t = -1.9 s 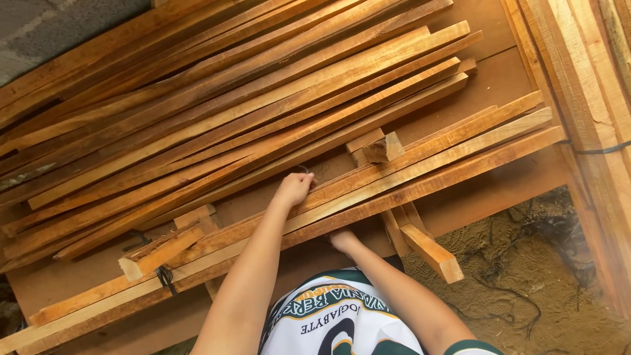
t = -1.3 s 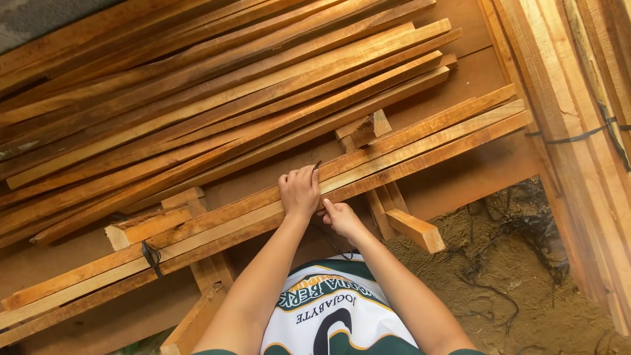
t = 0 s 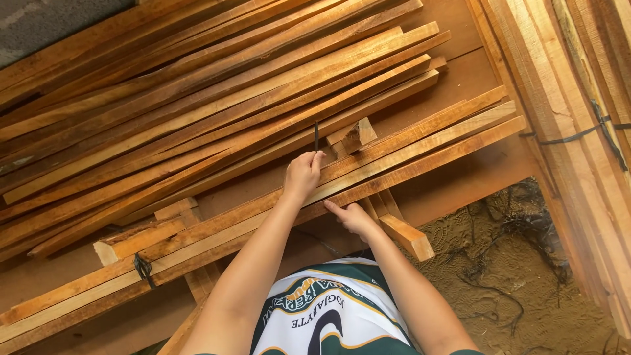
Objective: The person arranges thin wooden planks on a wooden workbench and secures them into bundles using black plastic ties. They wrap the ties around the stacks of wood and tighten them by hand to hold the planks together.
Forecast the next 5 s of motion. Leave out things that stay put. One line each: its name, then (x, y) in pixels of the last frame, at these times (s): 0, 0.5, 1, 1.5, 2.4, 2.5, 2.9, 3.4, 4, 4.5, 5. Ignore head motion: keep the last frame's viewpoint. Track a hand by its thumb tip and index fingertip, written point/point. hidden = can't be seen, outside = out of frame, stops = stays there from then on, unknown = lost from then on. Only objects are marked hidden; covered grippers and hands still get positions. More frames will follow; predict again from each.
black plastic tie: (317, 148) (307, 156) (320, 192) (319, 198) (310, 187) (312, 188) (313, 191) (304, 170) (305, 166) (304, 161) (302, 168)
left hand: (319, 154)/(324, 159) (314, 163)/(319, 163) (319, 181)/(318, 167) (318, 181)/(315, 168) (301, 175)/(313, 179) (301, 173)/(312, 178) (300, 173)/(313, 179) (303, 174)/(311, 180) (302, 176)/(305, 172) (311, 164)/(314, 168) (306, 167)/(311, 174)
right hand: (325, 203)/(337, 223) (320, 208)/(331, 229) (330, 202)/(324, 217) (329, 199)/(323, 214) (342, 153)/(325, 141) (340, 178)/(327, 162) (367, 155)/(313, 149) (306, 188)/(308, 186) (310, 178)/(311, 177) (308, 173)/(307, 173) (313, 166)/(310, 169)

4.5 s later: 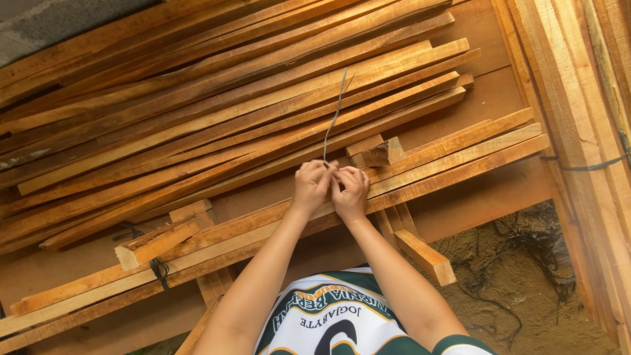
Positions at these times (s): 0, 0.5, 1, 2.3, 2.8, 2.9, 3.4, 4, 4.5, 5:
black plastic tie: (326, 165) (323, 172) (318, 173) (324, 173) (327, 177) (328, 177) (327, 175) (328, 180) (332, 182) (333, 181)
left hand: (334, 169)/(337, 172) (327, 170)/(331, 177) (327, 179)/(328, 176) (333, 167)/(328, 179) (326, 161)/(332, 176) (326, 160)/(330, 175) (322, 161)/(328, 170) (318, 159)/(325, 167) (319, 158)/(325, 166) (334, 174)/(340, 180)
right hand: (330, 177)/(328, 177) (335, 170)/(332, 173) (329, 186)/(325, 175) (335, 196)/(337, 200) (333, 195)/(335, 198) (333, 193)/(335, 195) (334, 191)/(333, 198) (331, 200)/(331, 203) stops

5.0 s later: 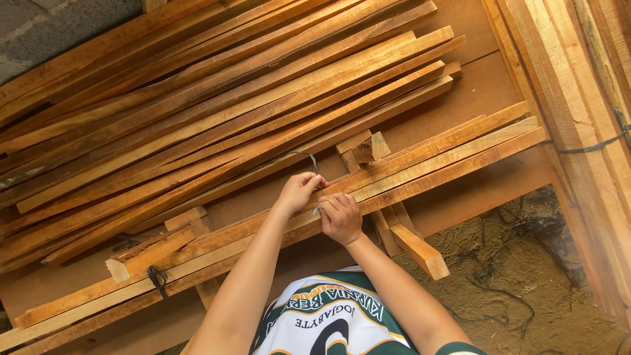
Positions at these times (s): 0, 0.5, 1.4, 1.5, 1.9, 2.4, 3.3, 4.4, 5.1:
bundle of thin wooden planks: (276, 228) (276, 228) (276, 228) (276, 228) (276, 228) (276, 228) (276, 228) (276, 228) (258, 241)
black plastic tie: (319, 184) (313, 178) (322, 195) (323, 196) (325, 185) (322, 190) (321, 199) (313, 200) (339, 179)
left hand: (320, 178)/(327, 183) (302, 172)/(309, 172) (314, 194)/(318, 185) (319, 193)/(323, 187) (318, 190)/(318, 186) (317, 190)/(318, 188) (307, 185)/(307, 185) (294, 179)/(292, 172) (279, 234)/(257, 209)
right hand: (317, 205)/(319, 208) (320, 183)/(327, 176) (320, 188)/(319, 190) (320, 187)/(320, 188) (322, 191)/(316, 187) (319, 195)/(320, 202) (332, 205)/(330, 206) (319, 207)/(324, 195) (289, 230)/(305, 195)

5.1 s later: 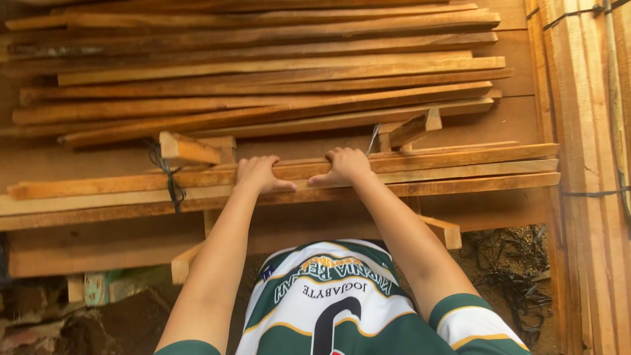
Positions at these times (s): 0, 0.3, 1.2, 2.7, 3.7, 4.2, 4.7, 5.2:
bundle of thin wooden planks: (276, 185) (281, 204) (275, 220) (284, 215) (248, 219) (224, 213) (212, 215) (233, 211)
black plastic tie: (373, 143) (374, 178) (379, 215) hidden (346, 204) (339, 200) (324, 200) (337, 202)
left hand: (295, 186)/(278, 161) (290, 211)/(278, 179) (295, 226)/(285, 198) (298, 189)/(283, 204) (242, 182)/(246, 178) (196, 199)/(197, 210) (202, 213)/(196, 197) (147, 237)/(160, 242)
right hand: (308, 182)/(329, 159) (314, 211)/(331, 174) (318, 229)/(327, 196) (335, 183)/(354, 199) (278, 194)/(288, 190) (233, 197)/(252, 205) (224, 228)/(226, 191) (262, 189)/(280, 188)

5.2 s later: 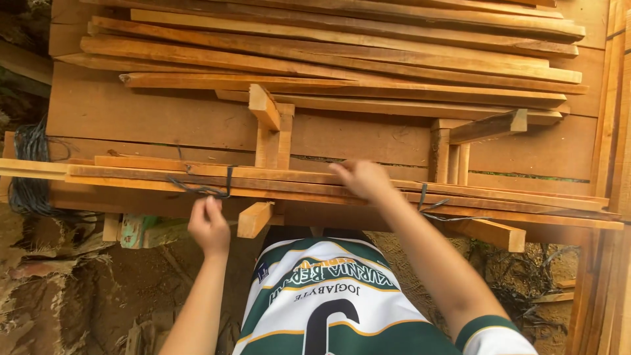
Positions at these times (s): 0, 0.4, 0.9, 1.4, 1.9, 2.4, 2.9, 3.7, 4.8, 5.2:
bundle of thin wooden planks: (306, 187) (314, 189) (328, 194) (331, 179) (323, 190) (324, 195) (333, 194) (336, 196) (322, 194) (320, 188)
black plastic tie: (423, 197) (422, 192) (421, 185) (421, 178) (415, 193) (415, 198) (419, 199) (408, 212) (414, 201) (416, 190)
left hand: (211, 198)/(222, 206) (311, 220)/(305, 218) (320, 176)/(319, 194) (314, 175)/(315, 183) (314, 188)/(314, 190) (315, 192)/(317, 198) (423, 202)/(412, 192) (427, 216)/(412, 178) (320, 216)/(326, 172) (341, 200)/(329, 171)
right hand: (333, 169)/(345, 171) (355, 176)/(371, 184) (360, 197)/(360, 186) (358, 203)/(362, 158) (358, 216)/(361, 167) (355, 221)/(360, 172) (442, 215)/(427, 227) (463, 184)/(430, 186) (355, 222)/(352, 172) (345, 185)/(359, 178)

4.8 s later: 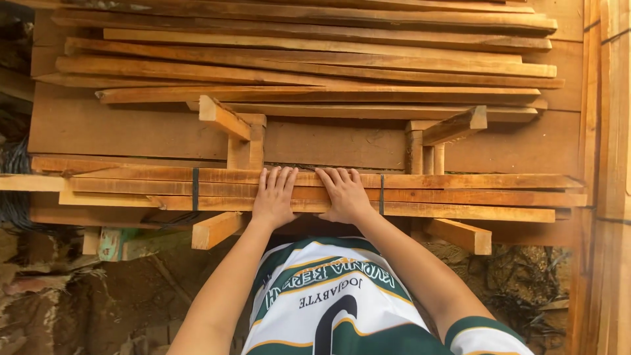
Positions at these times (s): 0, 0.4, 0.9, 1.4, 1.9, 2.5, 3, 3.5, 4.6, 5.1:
bundle of thin wooden planks: (291, 191) (287, 185) (287, 182) (287, 187) (288, 189) (281, 195) (287, 193) (288, 195) (311, 203) (314, 199)
black plastic tie: (383, 194) (381, 184) (383, 176) (376, 201) (382, 205) (379, 197) hidden hidden hidden hidden
left hand: (293, 213)/(295, 169) (308, 196)/(298, 168) (303, 169)/(296, 167) (279, 172)/(283, 174) (295, 182)/(298, 198) (305, 234)/(299, 234) (315, 210)/(317, 178) (317, 213)/(315, 182) (408, 217)/(395, 191) (410, 212)/(400, 182)
right hand: (322, 218)/(318, 168) (308, 181)/(326, 174) (302, 168)/(329, 174) (311, 177)/(334, 174) (317, 193)/(337, 176) (316, 215)/(328, 179) (347, 217)/(354, 181) (347, 216)/(352, 181) (446, 179)/(420, 195) (466, 177)/(420, 180)

